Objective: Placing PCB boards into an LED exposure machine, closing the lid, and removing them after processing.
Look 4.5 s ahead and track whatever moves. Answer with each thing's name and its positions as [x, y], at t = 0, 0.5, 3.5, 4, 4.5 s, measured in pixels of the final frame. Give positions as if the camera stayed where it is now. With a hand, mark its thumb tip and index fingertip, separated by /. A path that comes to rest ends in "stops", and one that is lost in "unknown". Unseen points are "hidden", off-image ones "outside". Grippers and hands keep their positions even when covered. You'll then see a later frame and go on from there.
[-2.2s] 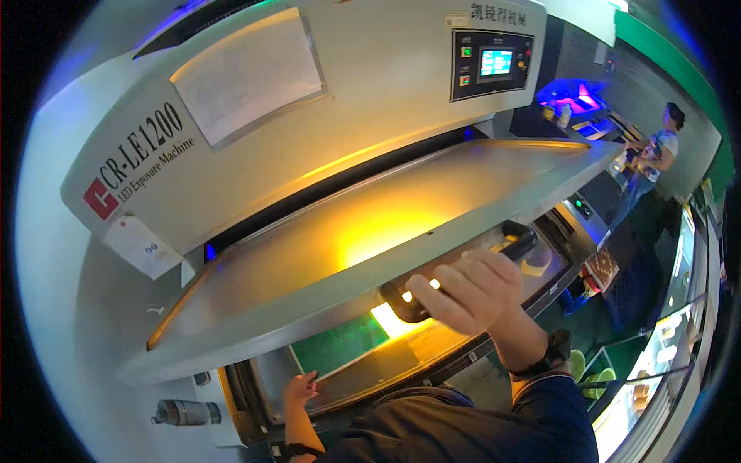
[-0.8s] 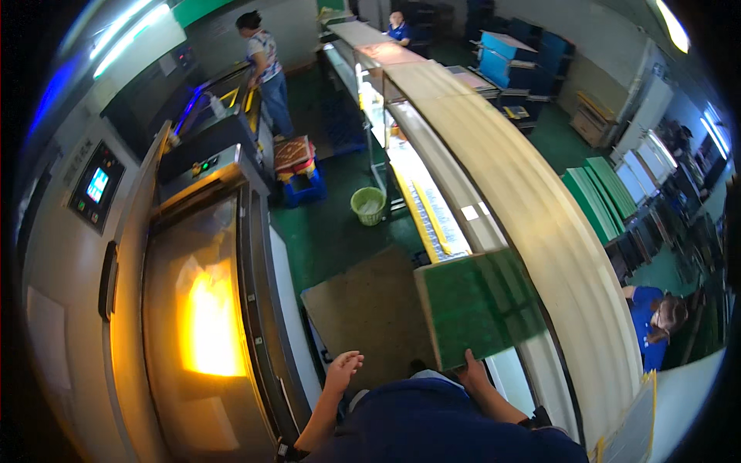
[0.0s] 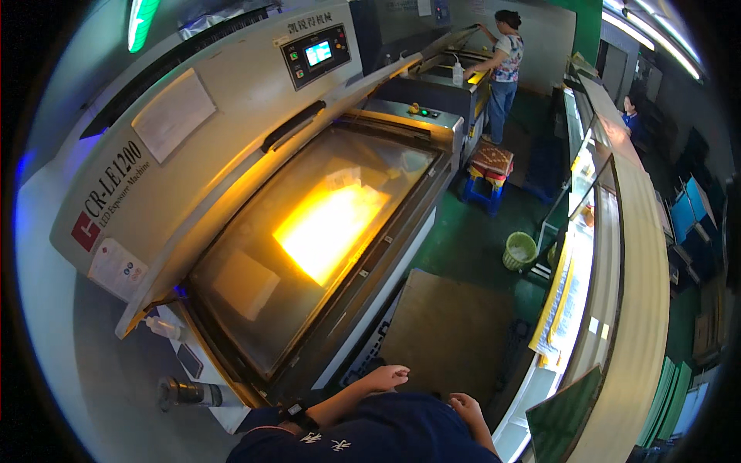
grey patterned PCB board: hidden hidden [613, 444] [600, 394] [507, 298]
left hand: [408, 378]/[408, 370] [362, 351]/[363, 339] unknown
right hand: [451, 400]/[451, 395] [404, 361]/[406, 356] [543, 400]/[558, 389] [553, 401]/[561, 392] [523, 366]/[523, 352]

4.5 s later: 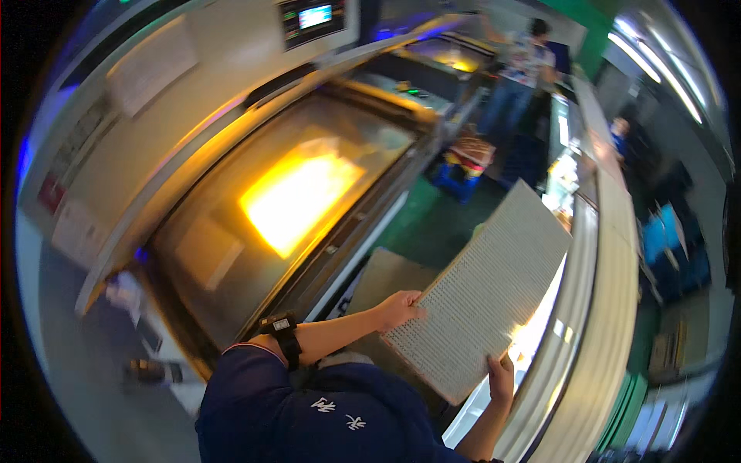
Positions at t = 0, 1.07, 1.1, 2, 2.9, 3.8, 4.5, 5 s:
grey patterned PCB board: [480, 292] [237, 247] [237, 247] [228, 234] stops
yellow squeegee: hidden hidden hidden hidden hidden [347, 234] [458, 241] [373, 205]
exposure frame lid with black handle: [237, 139] [237, 139] [191, 171] [269, 207] [269, 209] [281, 224] stops
left hand: [426, 314]/[433, 307] [288, 285]/[274, 269] [287, 282]/[274, 267] [309, 257]/[307, 246] [303, 264]/[271, 258] [314, 267]/[269, 268] [311, 264]/[267, 263] [319, 248]/[287, 234]
right hand: [488, 359]/[488, 345] [293, 141]/[292, 111] [287, 128]/[285, 100] [368, 265]/[371, 255] [367, 261]/[365, 254] [378, 236]/[376, 230] [473, 257]/[472, 256] [413, 197]/[403, 194]

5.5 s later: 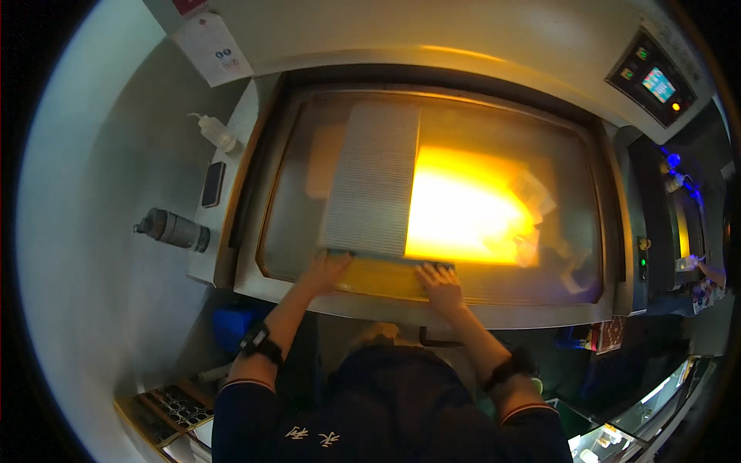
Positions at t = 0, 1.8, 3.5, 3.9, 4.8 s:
yellow squeegee: [382, 277] [431, 275] [402, 110] [382, 246] [404, 271]
left hand: [338, 275]/[352, 253] [384, 302]/[398, 276] [367, 115]/[375, 105] [348, 226]/[353, 208] [366, 282]/[382, 263]
right hand: [433, 284]/[421, 265] [609, 273]/[623, 270] [443, 123]/[431, 108] [434, 248]/[420, 226] [444, 385]/[452, 376]

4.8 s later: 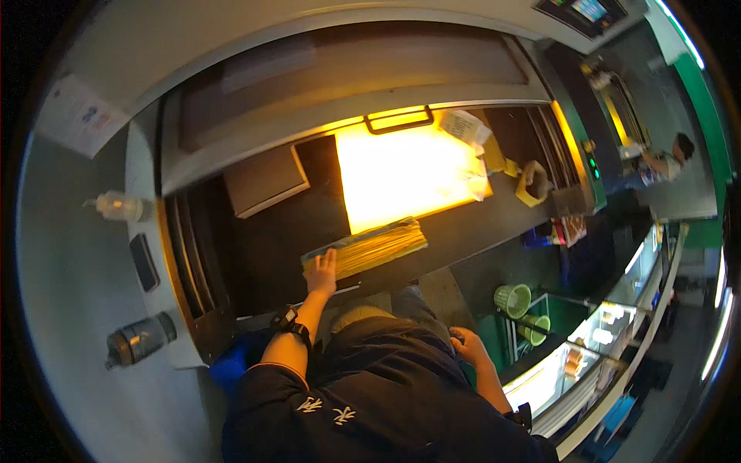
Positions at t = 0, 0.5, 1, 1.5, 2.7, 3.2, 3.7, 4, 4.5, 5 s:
grey patterned PCB board: [269, 64] [269, 64] [269, 64] [269, 64] [299, 168] [307, 209] [337, 217] [394, 296] [482, 458] outside
yellow squeegee: [365, 250] [378, 262] stops
exposure frame lid with black handle: [353, 81] [353, 81] [435, 182] [514, 151] [620, 408] stops
left hand: [334, 277]/[340, 251] [385, 232]/[390, 229] [400, 276]/[412, 292] [448, 307]/[472, 292] [316, 277]/[300, 247] [298, 313]/[300, 292] [264, 264]/[267, 263] [310, 305]/[309, 298] [411, 366]/[411, 358] [371, 391]/[377, 377]
right hand: [455, 339]/[458, 328] [466, 365]/[463, 370] [480, 349]/[478, 349] [466, 349]/[463, 350] [382, 207]/[397, 210] [362, 253]/[376, 256] [396, 251]/[399, 253] [416, 321]/[413, 314] [411, 438]/[407, 431] [416, 449]/[415, 442]

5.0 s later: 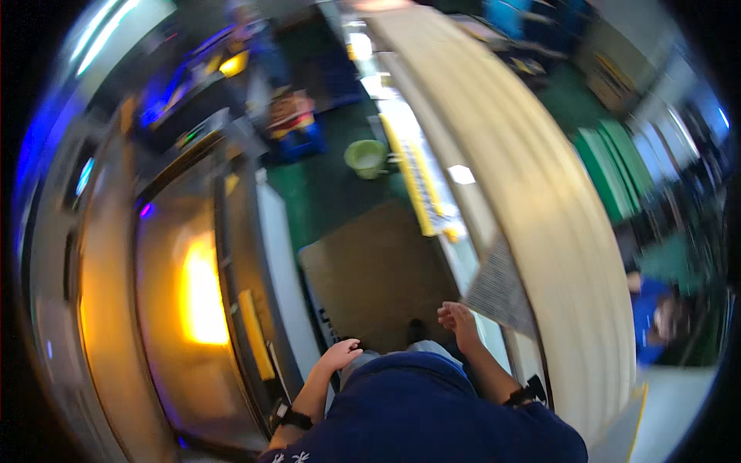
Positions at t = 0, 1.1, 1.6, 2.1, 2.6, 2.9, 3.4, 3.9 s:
green PCB board: hidden hidden hidden hidden hidden [640, 335] [640, 335] [566, 254]
left hand: [362, 351]/[357, 341] [252, 334]/[234, 324] [250, 337]/[235, 327] [254, 343]/[235, 334] [340, 356]/[342, 347] [325, 328]/[321, 320] [346, 345]/[346, 340] [361, 334]/[358, 325]
right hand: [449, 307]/[442, 308] [235, 423]/[236, 409] [238, 428]/[238, 412] [327, 339]/[339, 340] [345, 343]/[352, 340] [373, 334]/[380, 332] [393, 326]/[395, 324] [506, 233]/[475, 218]

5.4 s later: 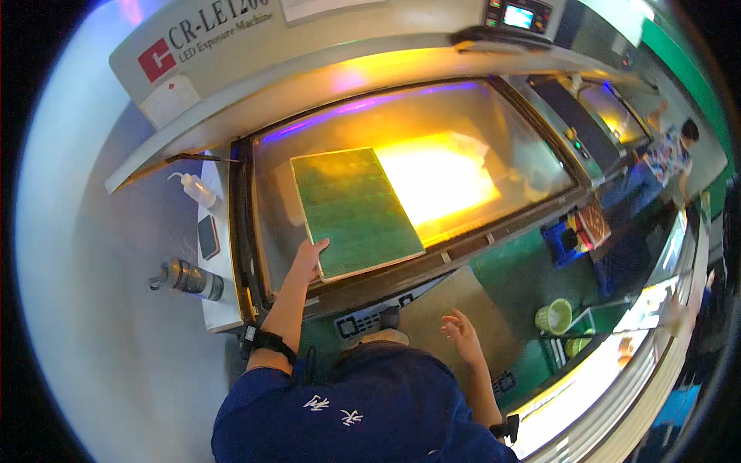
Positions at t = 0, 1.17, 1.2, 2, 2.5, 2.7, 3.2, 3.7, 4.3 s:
green PCB board: [354, 211] [333, 172] stops
yellow squeegee: [408, 249] [408, 249] [408, 249] [408, 249] [408, 249] [416, 257] [412, 251] [578, 296] [393, 265]
exposure frame lid with black handle: [359, 83] [384, 163] [383, 165] [390, 177] [437, 165] stops
left hand: [328, 239]/[322, 236] [432, 291]/[444, 271] [437, 295]/[453, 275] [412, 243]/[406, 219] [404, 246]/[398, 222] [402, 247]/[396, 222] [399, 246]/[395, 221] [403, 239]/[396, 215] [352, 295]/[351, 268]
right hand: [449, 324]/[453, 309] [487, 228]/[502, 216] [484, 239]/[499, 228] [460, 297]/[468, 288] [439, 287]/[436, 283] [428, 278]/[425, 275] [451, 292]/[446, 290] [570, 347]/[573, 334] [447, 254]/[425, 243]

